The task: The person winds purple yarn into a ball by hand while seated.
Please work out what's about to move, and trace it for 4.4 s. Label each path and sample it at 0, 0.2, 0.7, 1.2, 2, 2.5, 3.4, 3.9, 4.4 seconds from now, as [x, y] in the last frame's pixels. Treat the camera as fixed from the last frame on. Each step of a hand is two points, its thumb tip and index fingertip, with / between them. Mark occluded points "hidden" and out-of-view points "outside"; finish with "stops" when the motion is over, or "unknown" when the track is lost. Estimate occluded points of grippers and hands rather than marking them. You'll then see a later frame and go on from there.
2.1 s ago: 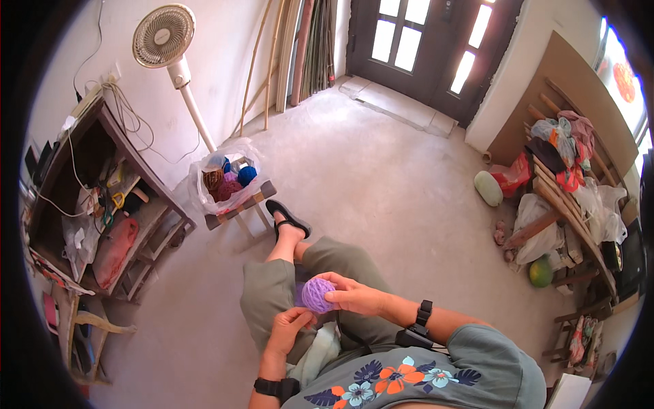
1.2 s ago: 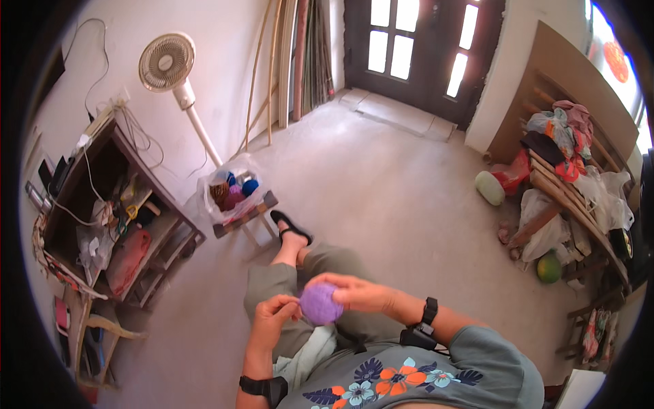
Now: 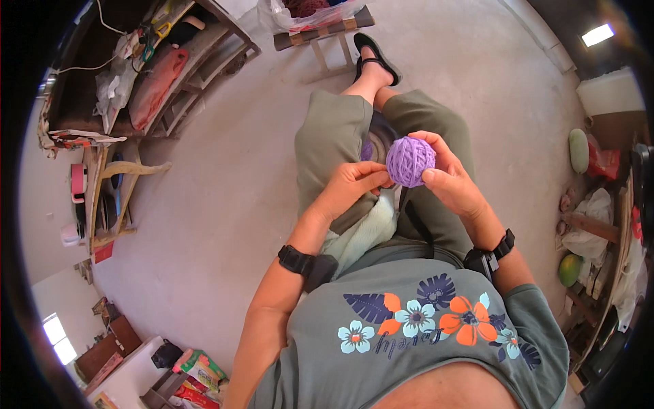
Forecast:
large purple yarn ball: [411, 162] [411, 152] [400, 191] [417, 166] [394, 208] [422, 153] [404, 185] [405, 167] [402, 192]
left hand: [386, 175]/[393, 176] [391, 187]/[399, 184] [385, 200]/[388, 200] [380, 174]/[386, 175] [380, 181]/[383, 182] [385, 181]/[391, 182] [380, 179]/[383, 179] [388, 214]/[395, 209] [380, 177]/[384, 179]
right hand: [425, 171]/[409, 136] [422, 166]/[416, 127] [401, 190]/[391, 170] [439, 167]/[409, 142] [400, 204]/[386, 184] [447, 164]/[422, 125] [417, 194]/[399, 158] [405, 182]/[408, 148] [415, 202]/[396, 166]

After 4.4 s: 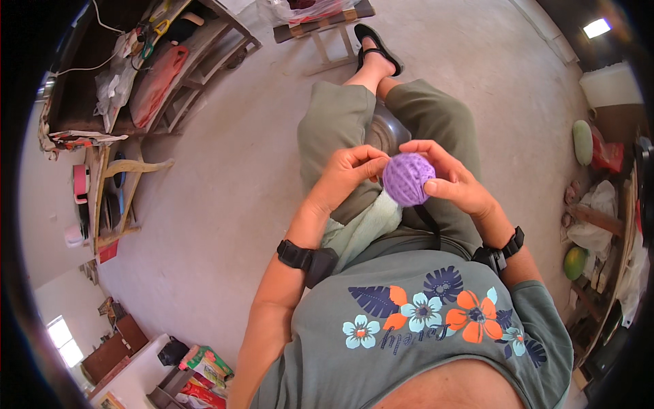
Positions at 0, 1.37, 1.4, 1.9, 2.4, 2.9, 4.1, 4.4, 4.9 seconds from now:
large purple yarn ball: [409, 179] [411, 176] [411, 176] [434, 182] [430, 136] [414, 186] [432, 153] [423, 136] [415, 204]
left hand: [386, 165]/[390, 167] [400, 184]/[401, 182] [401, 184]/[402, 182] [389, 168]/[394, 166] [399, 203]/[406, 199] [386, 166]/[390, 165] [389, 173]/[394, 176] [400, 201]/[406, 199] [396, 184]/[398, 183]
right hand: [423, 189]/[402, 153] [406, 190]/[398, 161] [406, 191]/[398, 163] [461, 192]/[418, 153] [434, 143]/[432, 120] [436, 183]/[403, 157] [463, 158]/[426, 126] [431, 144]/[427, 119] [419, 195]/[397, 187]

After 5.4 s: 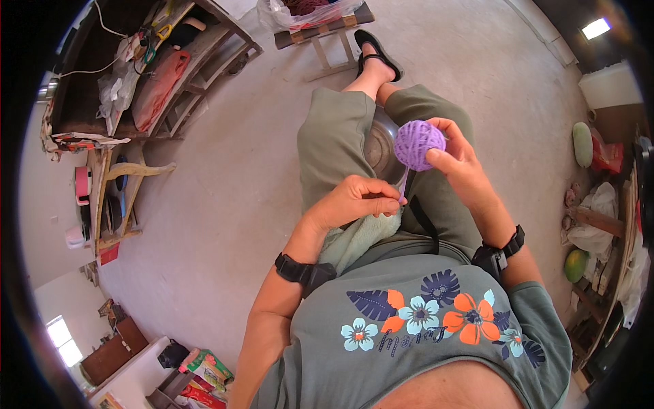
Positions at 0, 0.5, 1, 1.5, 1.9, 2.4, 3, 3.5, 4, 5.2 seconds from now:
large purple yarn ball: [420, 145] [410, 202] [415, 149] [408, 207] [424, 150] [407, 188] [422, 148] [408, 195] [415, 153] [408, 152]
left hand: [394, 206]/[401, 202] [384, 176]/[386, 178] [394, 202]/[400, 200] [388, 189]/[389, 189] [390, 193]/[397, 192] [389, 193]/[392, 192] [394, 193]/[399, 193] [384, 185]/[385, 185] [392, 191]/[397, 191] [396, 197]/[402, 195]
right hand: [431, 151]/[424, 123] [415, 192]/[394, 181] [428, 153]/[416, 126] [408, 198]/[395, 188] [449, 152]/[418, 125] [405, 186]/[398, 167] [444, 152]/[418, 125] [407, 189]/[398, 172] [436, 158]/[411, 131] [415, 160]/[414, 136]

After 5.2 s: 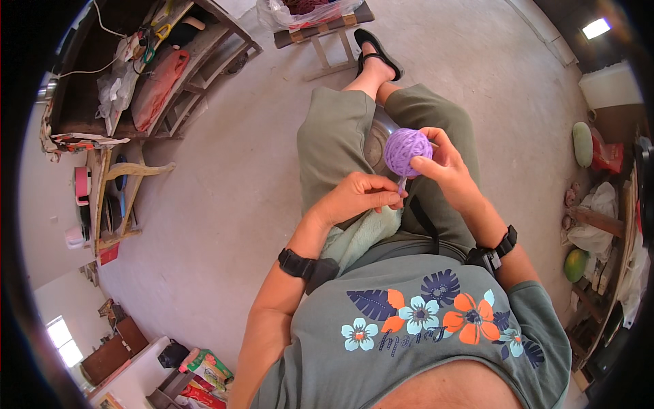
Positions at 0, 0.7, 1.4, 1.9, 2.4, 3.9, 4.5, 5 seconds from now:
large purple yarn ball: [408, 152] [412, 188] [403, 184] [411, 205] [434, 154] [420, 144] [409, 209] [419, 147]
left hand: [396, 197]/[402, 195] [376, 183]/[381, 183] [389, 212]/[391, 208] [395, 200]/[397, 196] [382, 186]/[389, 183] [393, 212]/[402, 206] [389, 189]/[392, 189] [389, 200]/[395, 196]
right hand: [415, 160]/[414, 136] [438, 177]/[398, 164] [399, 189]/[401, 167] [408, 190]/[400, 200] [465, 150]/[425, 133] [431, 147]/[422, 123] [416, 188]/[392, 192] [438, 148]/[417, 129]

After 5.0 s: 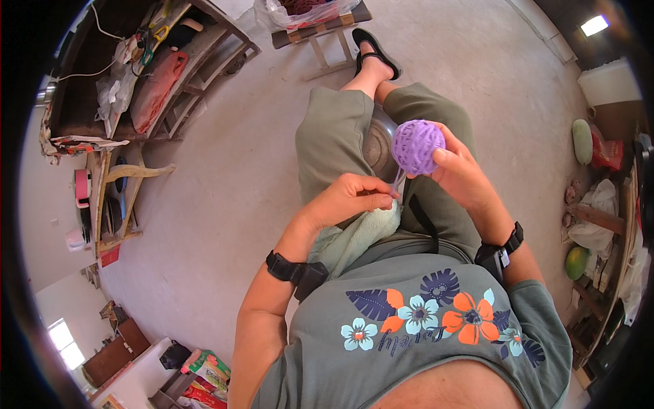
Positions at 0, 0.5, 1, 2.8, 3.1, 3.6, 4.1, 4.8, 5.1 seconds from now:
large purple yarn ball: [418, 146] [407, 199] [426, 154] [408, 213] [414, 183] [401, 158] [408, 204] [430, 133] [408, 157]
left hand: [388, 199]/[394, 195] [385, 205]/[388, 200] [380, 197]/[386, 194] [390, 199]/[392, 197] [380, 175]/[385, 175] [394, 202]/[401, 199] [390, 191]/[392, 189] [391, 208]/[398, 205] [394, 211]/[399, 208]
right hand: [437, 147]/[416, 127] [402, 197]/[394, 186] [455, 150]/[416, 132] [405, 203]/[393, 199] [437, 175]/[403, 159] [405, 160]/[406, 139] [405, 185]/[396, 194] [453, 133]/[421, 116] [406, 162]/[417, 136]

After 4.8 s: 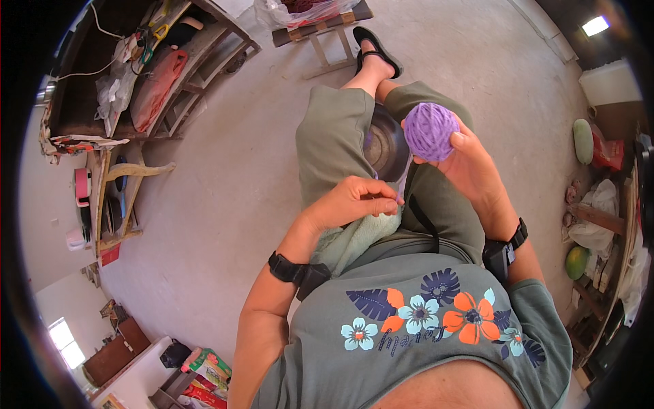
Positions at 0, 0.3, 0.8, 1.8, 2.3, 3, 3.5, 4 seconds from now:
large purple yarn ball: [431, 132] [409, 156] [412, 177] [409, 184] [424, 161] [404, 180] [424, 151] [408, 161]
left hand: [392, 208]/[398, 204] [394, 210]/[399, 208] [380, 169]/[385, 170] [389, 189]/[390, 188] [383, 174]/[388, 173] [389, 195]/[392, 191] [386, 183]/[392, 180] [394, 200]/[397, 199]
right hand: [454, 132]/[422, 115] [407, 161]/[418, 134] [429, 162]/[397, 158] [404, 178]/[402, 164] [454, 147]/[408, 139] [402, 184]/[402, 162] [456, 149]/[412, 124] [407, 169]/[412, 143]

